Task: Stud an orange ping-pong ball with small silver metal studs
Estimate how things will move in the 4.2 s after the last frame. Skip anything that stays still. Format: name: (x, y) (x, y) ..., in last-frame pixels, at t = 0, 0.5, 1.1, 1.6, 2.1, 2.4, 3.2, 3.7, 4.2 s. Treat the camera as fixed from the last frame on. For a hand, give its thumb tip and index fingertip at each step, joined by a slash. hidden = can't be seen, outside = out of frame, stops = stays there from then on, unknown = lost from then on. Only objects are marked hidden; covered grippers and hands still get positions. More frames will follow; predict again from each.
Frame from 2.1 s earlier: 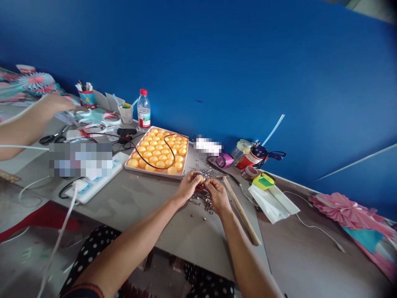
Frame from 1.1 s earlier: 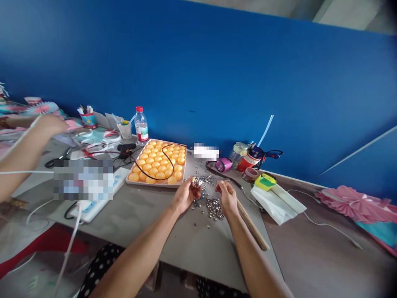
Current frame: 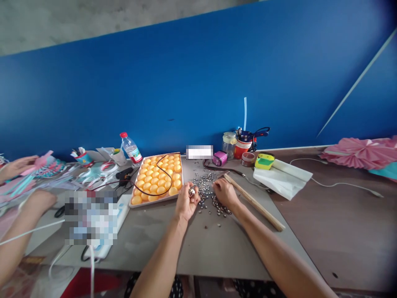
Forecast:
left hand: (190, 182)/(192, 185) (199, 188)/(196, 183) (202, 188)/(199, 182) (204, 192)/(202, 188) (200, 187)/(198, 181) (204, 189)/(202, 181) stops
right hand: (215, 185)/(214, 189) (215, 186)/(214, 189) (214, 186)/(214, 189) (215, 186)/(214, 191) (211, 190)/(210, 189) (208, 197)/(207, 193) (209, 200)/(208, 197) (210, 197)/(209, 198) (209, 195)/(210, 197)

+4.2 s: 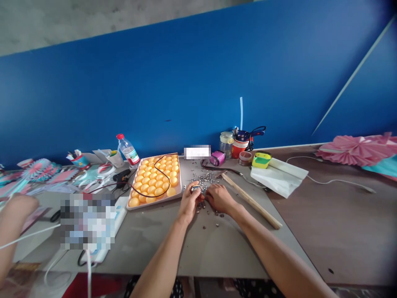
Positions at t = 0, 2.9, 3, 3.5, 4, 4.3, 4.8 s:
orange ping-pong ball with silver studs: (194, 190) (191, 194) (187, 194) (178, 189) stops
pile of small silver studs: (205, 181) hidden hidden (199, 193) (197, 190) (198, 190) (204, 192)
left hand: (201, 189)/(198, 183) (193, 194)/(192, 187) (191, 193)/(190, 186) (182, 186)/(181, 183) stops

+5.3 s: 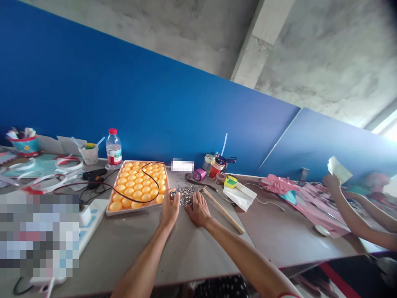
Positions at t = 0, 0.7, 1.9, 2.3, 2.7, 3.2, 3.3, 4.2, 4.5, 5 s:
orange ping-pong ball with silver studs: (174, 195) (175, 195) (180, 197) (184, 198) (186, 196) (187, 197) (186, 197) (186, 198) stops
left hand: (178, 192)/(176, 190) (179, 192)/(177, 190) (185, 196)/(182, 194) (185, 196)/(185, 191) (188, 198)/(187, 191) unknown
right hand: (187, 205)/(194, 193) (197, 205)/(203, 198) (194, 195)/(189, 197) (194, 195)/(191, 196) (194, 194)/(193, 196) (193, 196)/(192, 196) (191, 197)/(190, 197) (191, 198)/(191, 200) stops

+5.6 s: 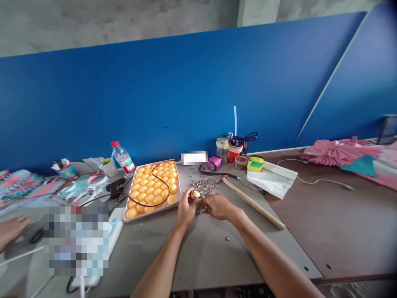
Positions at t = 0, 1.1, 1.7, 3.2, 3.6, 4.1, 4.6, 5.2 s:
right hand: (206, 210)/(202, 210) (204, 192)/(205, 191) (203, 195)/(204, 196) (208, 199)/(205, 198) (208, 195)/(206, 193) (209, 192)/(208, 195) (211, 189)/(208, 191) (208, 190)/(206, 191)

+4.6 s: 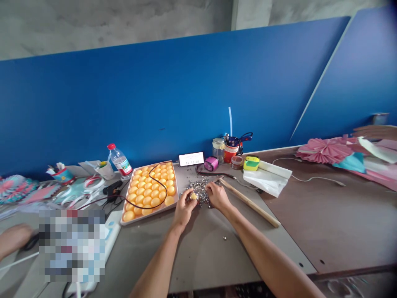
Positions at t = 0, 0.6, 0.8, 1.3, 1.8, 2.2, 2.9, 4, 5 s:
right hand: (209, 190)/(206, 192) (205, 190)/(203, 192) (205, 190)/(203, 189) (203, 190)/(202, 189) (199, 196)/(199, 195) (198, 196)/(200, 195) (198, 195)/(202, 197) (198, 197)/(200, 197) (198, 199)/(201, 198)

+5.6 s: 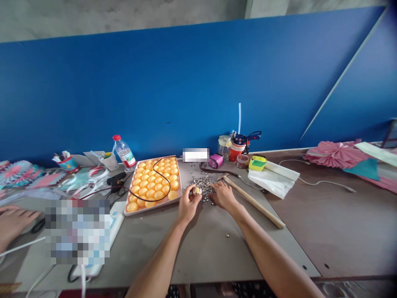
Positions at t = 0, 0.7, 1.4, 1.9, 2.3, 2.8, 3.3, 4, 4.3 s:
right hand: (212, 194)/(211, 189) (214, 188)/(210, 189) (208, 186)/(207, 186) (203, 194)/(203, 194) (202, 196)/(202, 195) (202, 196)/(203, 196) (203, 196)/(204, 196) (212, 195)/(211, 193) (213, 192)/(211, 194)

